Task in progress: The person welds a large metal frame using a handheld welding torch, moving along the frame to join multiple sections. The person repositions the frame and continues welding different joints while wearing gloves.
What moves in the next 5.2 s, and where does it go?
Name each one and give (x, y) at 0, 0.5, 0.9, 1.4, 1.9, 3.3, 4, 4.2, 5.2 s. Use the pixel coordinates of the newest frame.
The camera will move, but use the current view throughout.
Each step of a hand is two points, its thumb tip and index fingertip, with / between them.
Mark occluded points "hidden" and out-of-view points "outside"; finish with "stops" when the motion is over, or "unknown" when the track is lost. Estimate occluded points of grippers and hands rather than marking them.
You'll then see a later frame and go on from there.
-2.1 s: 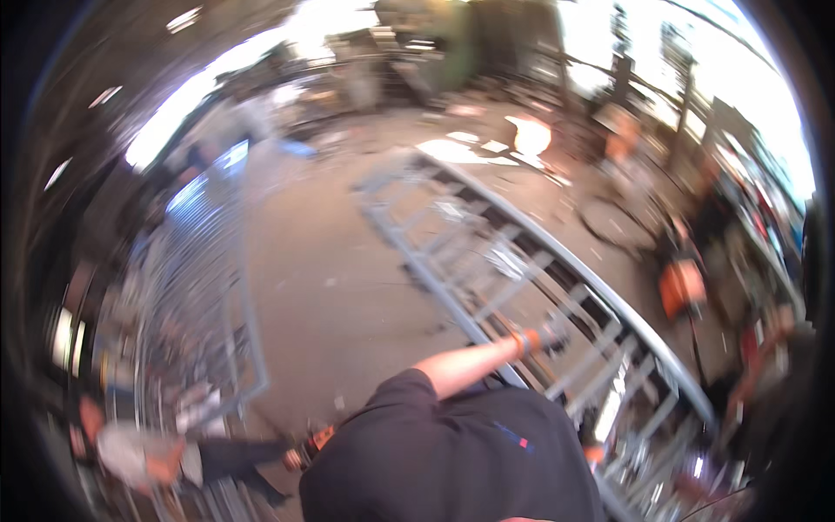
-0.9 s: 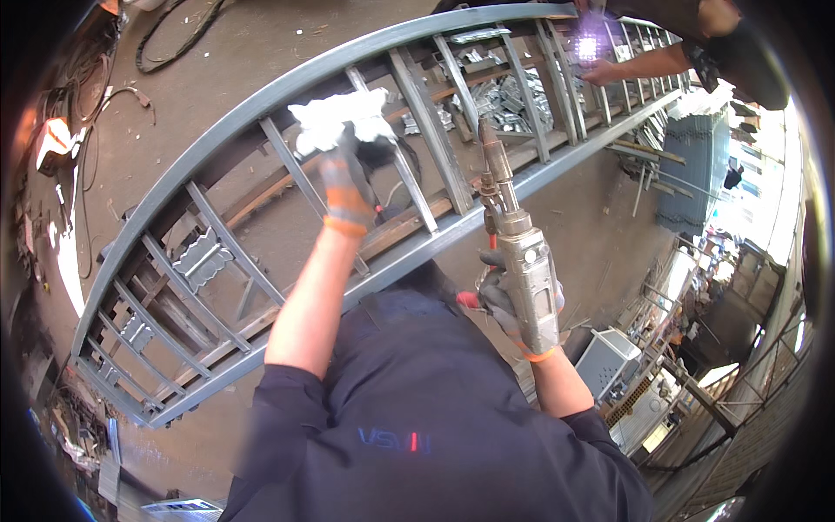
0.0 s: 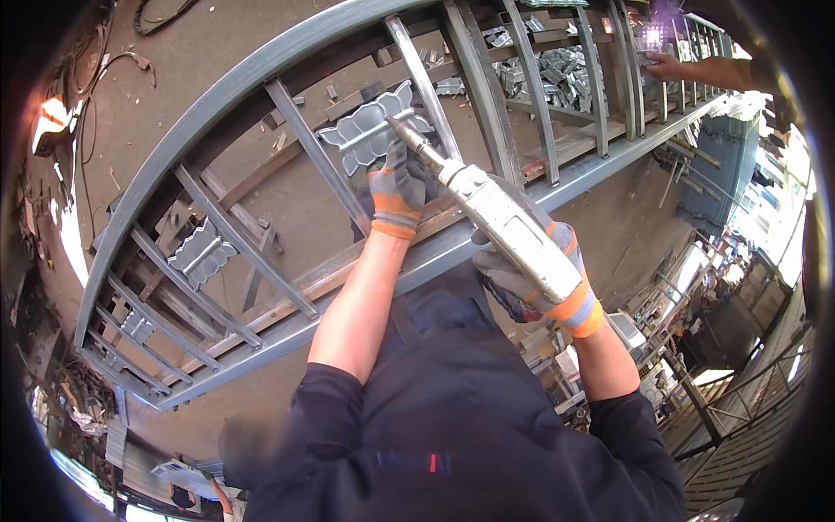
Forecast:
handheld welding torch with red grip: (502, 222) (454, 223) (435, 197) (429, 195) (426, 196) (428, 203) (449, 240) (449, 235) (450, 231)
left hand: (404, 147)/(414, 150) (382, 149)/(401, 158) (379, 159)/(399, 146) (385, 176)/(404, 160) (374, 169)/(408, 168) (378, 162)/(406, 140) (415, 143)/(414, 131) (417, 143)/(414, 133) (427, 142)/(421, 132)
right hand: (486, 271)/(485, 211) (464, 264)/(454, 212) (449, 236)/(430, 168) (446, 230)/(421, 166) (439, 229)/(418, 165) (442, 241)/(427, 184) (456, 281)/(443, 221) (454, 269)/(435, 215) (457, 269)/(437, 213)

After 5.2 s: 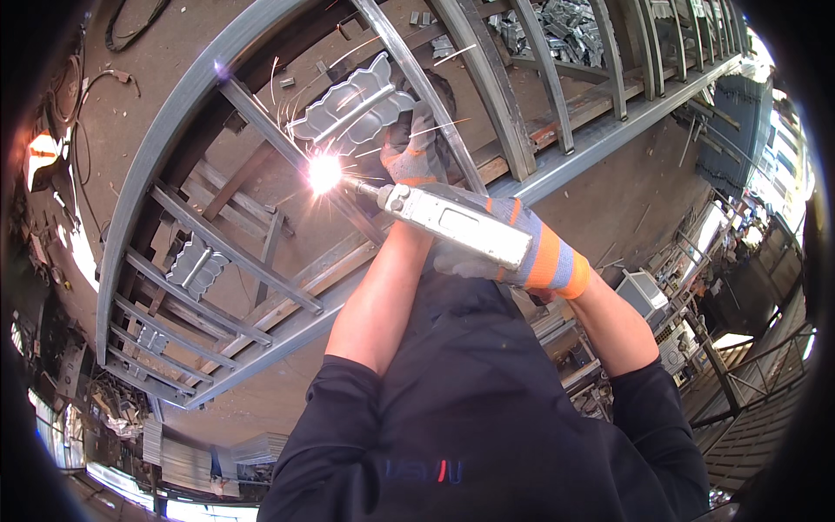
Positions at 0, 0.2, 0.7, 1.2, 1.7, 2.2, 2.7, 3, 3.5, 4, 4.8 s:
handheld welding torch with red grip: (447, 222) (448, 223) (471, 228) (464, 169) (460, 165) (457, 163) (458, 168) (458, 168) (456, 169) (471, 205) (486, 208)
embossed decorative metal plate: (352, 111) (353, 111) (353, 111) (357, 110) (370, 106) (364, 107) (359, 109) (357, 110) (357, 110) (356, 109) (348, 116)
left hand: (418, 116)/(412, 104) (419, 115)/(412, 106) (421, 120)/(408, 101) (427, 101)/(423, 100) (432, 108)/(430, 107) (423, 100)/(425, 90) (424, 101)/(422, 88) (423, 99)/(420, 86) (422, 99)/(415, 85) (421, 101)/(417, 89) (450, 159)/(449, 133)
right hand: (458, 265)/(431, 202) (459, 266)/(432, 204) (476, 266)/(461, 209) (459, 212)/(458, 185) (447, 205)/(455, 173) (440, 206)/(454, 172) (439, 205)/(454, 167) (440, 204)/(452, 170) (437, 207)/(453, 169) (452, 231)/(464, 180) (475, 244)/(480, 232)

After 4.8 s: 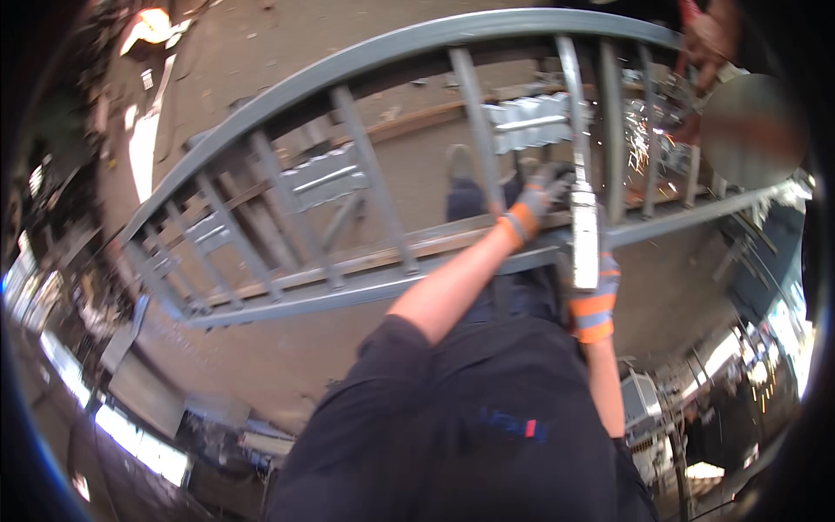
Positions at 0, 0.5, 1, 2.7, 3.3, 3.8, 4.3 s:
handheld welding torch with red grip: (584, 232) (576, 228) (570, 233) (566, 234) (561, 222) (547, 192) (550, 193)
left hand: (568, 188)/(570, 170) (548, 179)/(563, 174) (553, 179)/(566, 178) (429, 26)/(423, 16) outside stops
right hand: (568, 258)/(573, 250) (565, 258)/(570, 256) (556, 252)/(568, 239) (552, 254)/(560, 244) (545, 242)/(554, 223) (535, 216)/(551, 191) (537, 214)/(544, 190)

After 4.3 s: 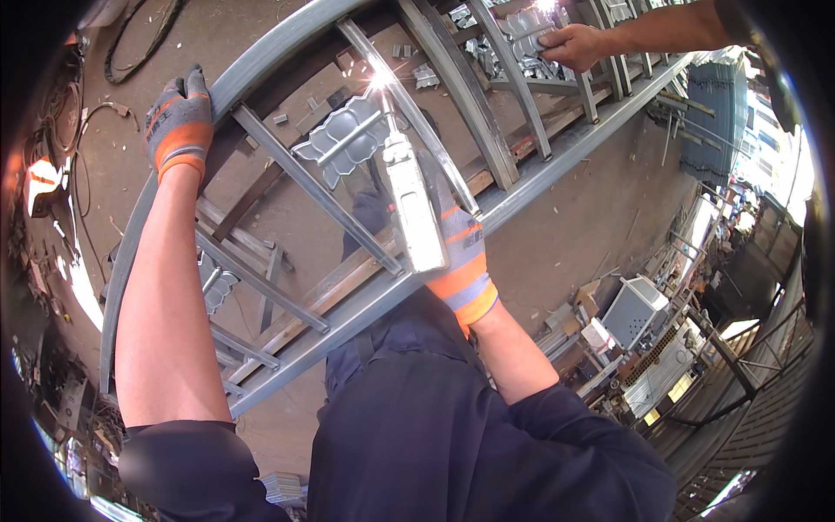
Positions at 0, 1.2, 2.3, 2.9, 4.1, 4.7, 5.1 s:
handheld welding torch with red grip: (411, 200) (416, 202) (437, 220) (437, 269) (438, 261) (449, 290) (473, 339)
right hand: (406, 229)/(403, 199) (408, 230)/(402, 204) (426, 250)/(431, 215) (428, 294)/(433, 251) (442, 287)/(428, 240) (424, 322)/(421, 277) (450, 359)/(451, 321)

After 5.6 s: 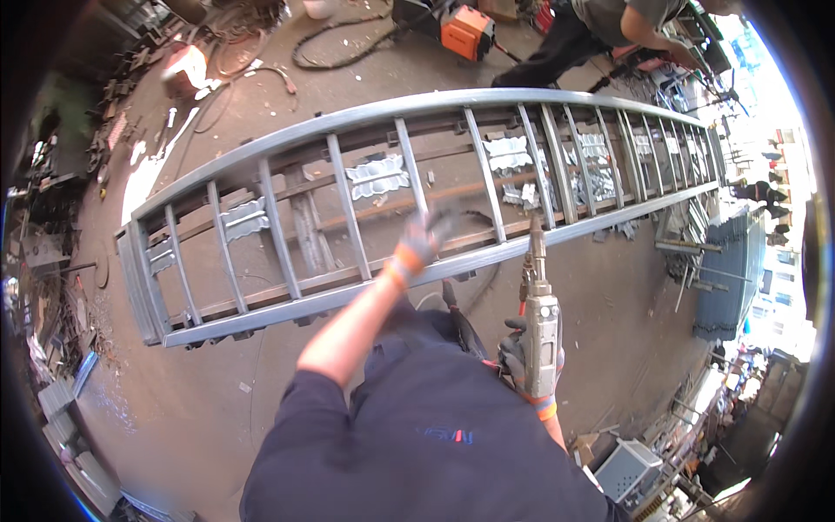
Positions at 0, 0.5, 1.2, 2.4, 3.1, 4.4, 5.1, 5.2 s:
handheld welding torch with red grip: (540, 333) (477, 355) (259, 446) (136, 397) (124, 346) (139, 332) (147, 327) (148, 347)
left hand: (441, 231)/(454, 214) (354, 350)/(353, 339) (372, 407)/(362, 389) (170, 419)/(169, 410) (181, 418)/(185, 421) (114, 292)/(116, 287) (130, 269)/(139, 262) (149, 295)/(157, 285)
right hand: (500, 354)/(514, 323) (450, 362)/(477, 311) (295, 445)/(239, 432) (159, 402)/(161, 398) (147, 372)/(155, 368) (151, 356)/(159, 356) (161, 349)/(178, 350) (158, 358)/(173, 362)

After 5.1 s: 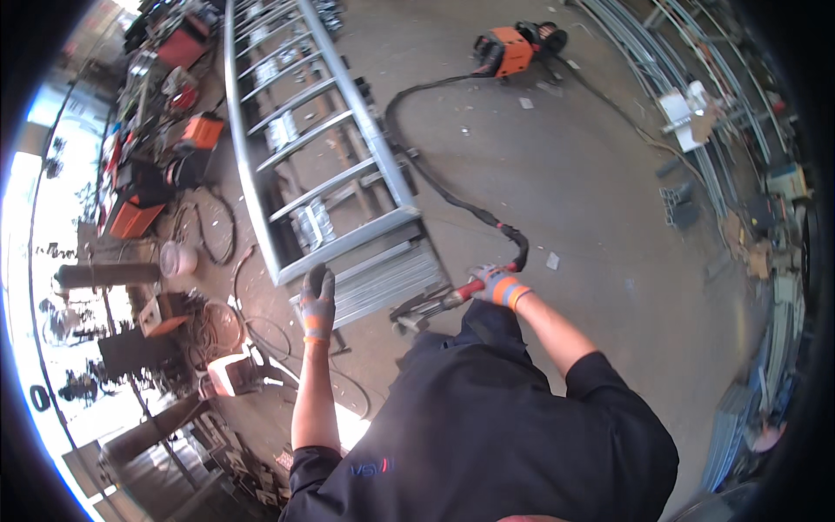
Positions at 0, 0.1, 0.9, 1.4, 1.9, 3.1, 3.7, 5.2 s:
handheld welding torch with red grip: (437, 305) (455, 303) stops
embossed decorative metal plate: (258, 35) (258, 35) (258, 35) (258, 35) (258, 35) hidden hidden (270, 18)
long ladder-like steel frame: (267, 37) (267, 37) (267, 37) (267, 37) (264, 28) (272, 36) (267, 4) (246, 37)
left hand: (329, 277)/(323, 266) (356, 241)/(345, 230) (365, 199)/(345, 207) (323, 218)/(328, 212) (329, 206)/(340, 209) (365, 180)/(370, 180) (244, 12)/(245, 1) (298, 111)/(321, 139)
right hand: (473, 296)/(470, 272) (482, 294)/(482, 270) (600, 190)/(596, 180) (521, 140)/(517, 136) (431, 74)/(428, 72) (304, 65)/(292, 70) (272, 52)/(266, 59) (288, 98)/(307, 94)

